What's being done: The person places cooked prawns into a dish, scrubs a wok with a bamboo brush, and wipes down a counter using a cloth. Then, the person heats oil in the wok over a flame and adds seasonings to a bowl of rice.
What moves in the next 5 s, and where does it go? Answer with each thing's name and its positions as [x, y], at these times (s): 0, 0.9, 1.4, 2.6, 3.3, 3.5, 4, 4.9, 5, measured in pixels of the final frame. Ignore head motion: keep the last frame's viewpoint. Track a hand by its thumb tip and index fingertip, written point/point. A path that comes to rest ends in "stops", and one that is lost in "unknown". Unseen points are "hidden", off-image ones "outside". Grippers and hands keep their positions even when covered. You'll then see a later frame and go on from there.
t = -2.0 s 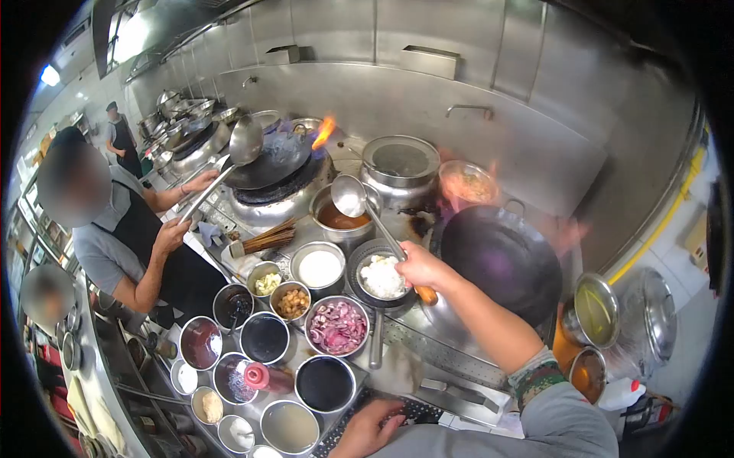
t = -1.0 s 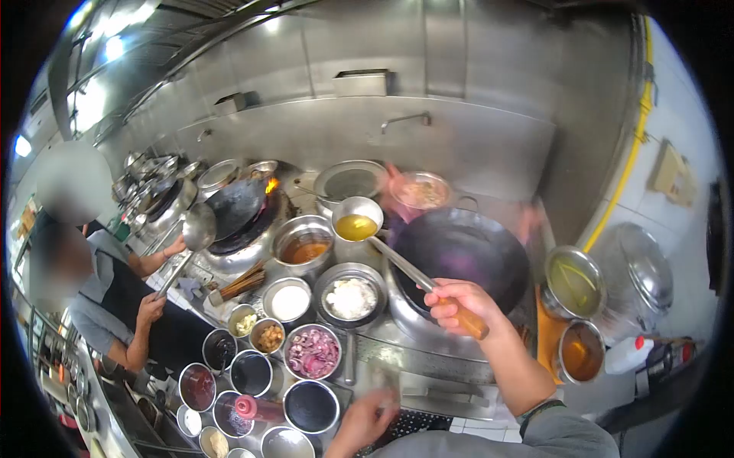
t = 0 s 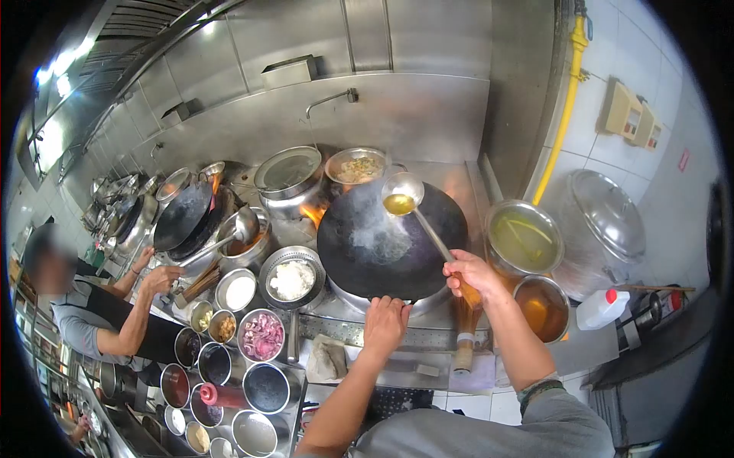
long steel ladle with wooden handle: [431, 234] [371, 245] [331, 252] [408, 250] [499, 246] [499, 262] stops
left hand: [408, 307]/[402, 306] [401, 393]/[396, 386] [401, 387]/[393, 373] [385, 388]/[391, 383] [386, 375]/[393, 370] [386, 375]/[392, 370] [384, 374]/[390, 368] [394, 373]/[398, 373] [397, 373]/[397, 370]
right hand: [446, 265]/[446, 259] [492, 262]/[485, 262] [375, 237]/[357, 244] [445, 306]/[446, 275] [510, 283]/[508, 264] [416, 303]/[415, 289] [380, 292]/[391, 288] [381, 279]/[388, 272] [381, 279]/[389, 272]

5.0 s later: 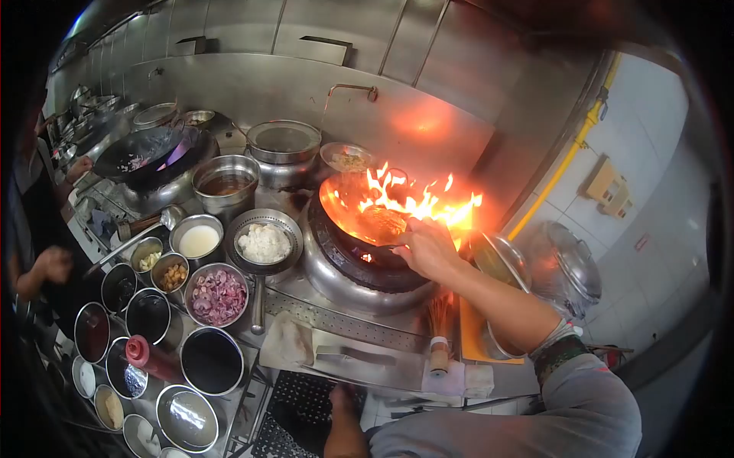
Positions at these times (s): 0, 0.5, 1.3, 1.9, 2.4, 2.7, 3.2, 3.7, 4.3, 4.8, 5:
long steel ladle with wooden handle: [505, 261] [505, 261] [505, 257] [514, 242] [274, 185] [245, 178] [456, 208] [484, 248] [417, 277] outside hidden
left hand: [345, 378]/[344, 375] [342, 376]/[343, 376] [314, 442]/[310, 442] unknown
right hand: [398, 251]/[405, 247] [395, 250]/[401, 246] [518, 296]/[526, 286] [513, 288]/[509, 280] [291, 221]/[291, 205] [263, 208]/[262, 210] [473, 259]/[464, 229] [483, 283]/[477, 261] [405, 292]/[389, 283] outside outside

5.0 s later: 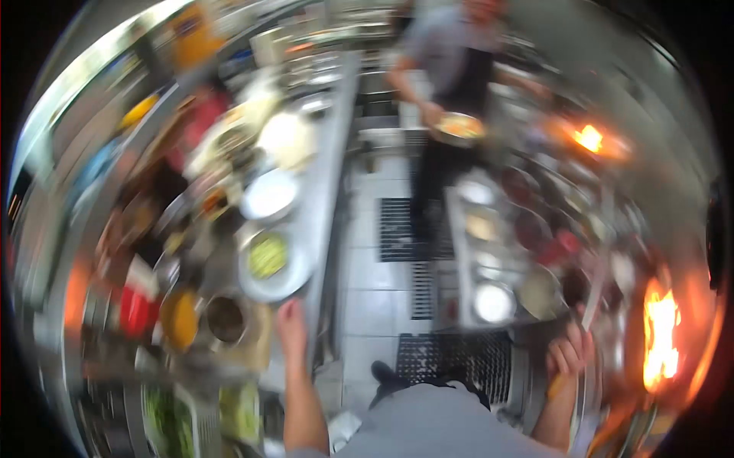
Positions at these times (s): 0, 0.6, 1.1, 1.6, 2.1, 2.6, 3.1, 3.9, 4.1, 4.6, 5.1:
long steel ladle with wooden handle: [594, 292] [660, 283] [641, 245] [655, 277] [666, 314] [656, 370] [654, 401] [645, 428] stops
steel bowl of white rice: [623, 273] [623, 273] [623, 273] [623, 273] [623, 273] [623, 273] [607, 270] [637, 239] [601, 224] [444, 257] [450, 264]
small metal seasoning spoon: [502, 270] [502, 270] [502, 270] [502, 270] [502, 270] [502, 270] [502, 270] [502, 270] [502, 270] [512, 262] [504, 224]
left hand: [295, 304]/[294, 302] [378, 311]/[374, 305] [481, 347]/[474, 341] unknown
right hand: [587, 332]/[580, 306] [655, 295]/[655, 294] [642, 261]/[641, 258] unknown

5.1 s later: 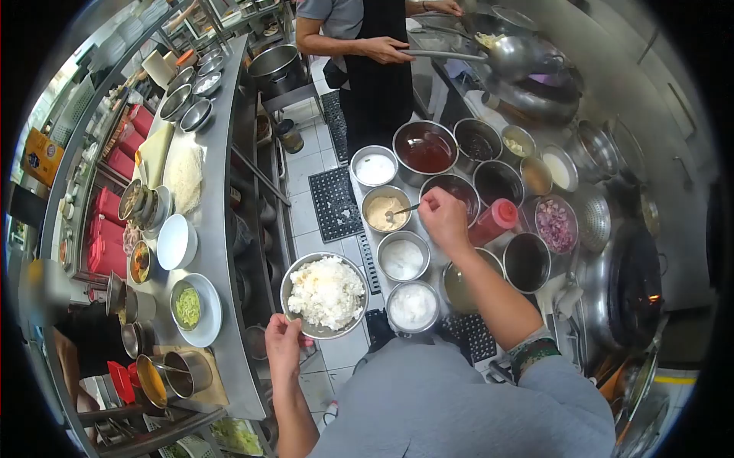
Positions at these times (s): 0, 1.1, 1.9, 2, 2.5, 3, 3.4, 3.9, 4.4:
long steel ladle with wooden handle: [645, 387] [645, 387] [645, 387] [645, 387] [645, 387] [645, 387] [642, 385] [670, 257] [625, 193]
steel bowl of white rice: [325, 294] [335, 277] [332, 288] [336, 288] [400, 296] [597, 266] [593, 221] stops
small metal seasoning spoon: [404, 211] [415, 245] [411, 261] [398, 265] hidden hidden hidden hidden hidden
left hand: [296, 318]/[294, 323] [309, 297]/[306, 303] [306, 306]/[303, 312] [309, 306]/[306, 311] [352, 313]/[347, 317] [580, 266]/[578, 265] [583, 225]/[581, 221] [601, 271]/[596, 265] [538, 345]/[530, 343]
right hand: [424, 202]/[427, 202] [445, 247]/[446, 247] [463, 260]/[460, 262] [462, 260]/[460, 262] [461, 287]/[468, 276] [639, 393]/[643, 391] [628, 420]/[631, 419] [666, 305]/[668, 288] [627, 221]/[624, 209]

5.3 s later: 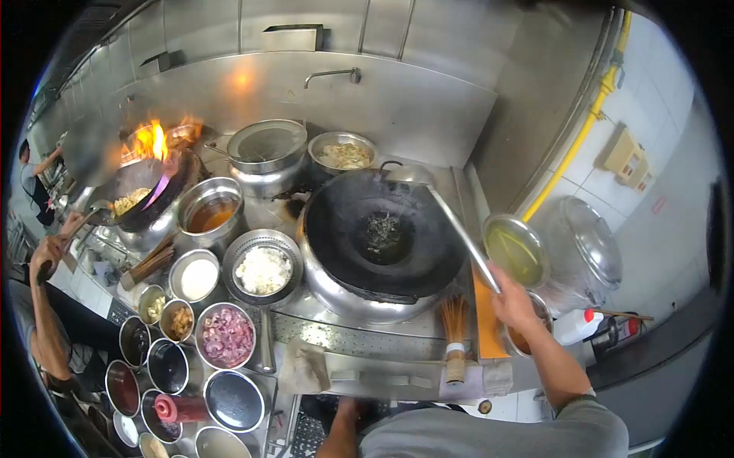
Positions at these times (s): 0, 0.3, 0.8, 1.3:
long steel ladle with wooden handle: [459, 229] [519, 253] [491, 269] [491, 269]
large black wok: [384, 234] [384, 234] [385, 233] [391, 217]
right hand: [497, 294]/[494, 263] [540, 299]/[536, 274] [381, 307]/[382, 297] [397, 269]/[402, 266]

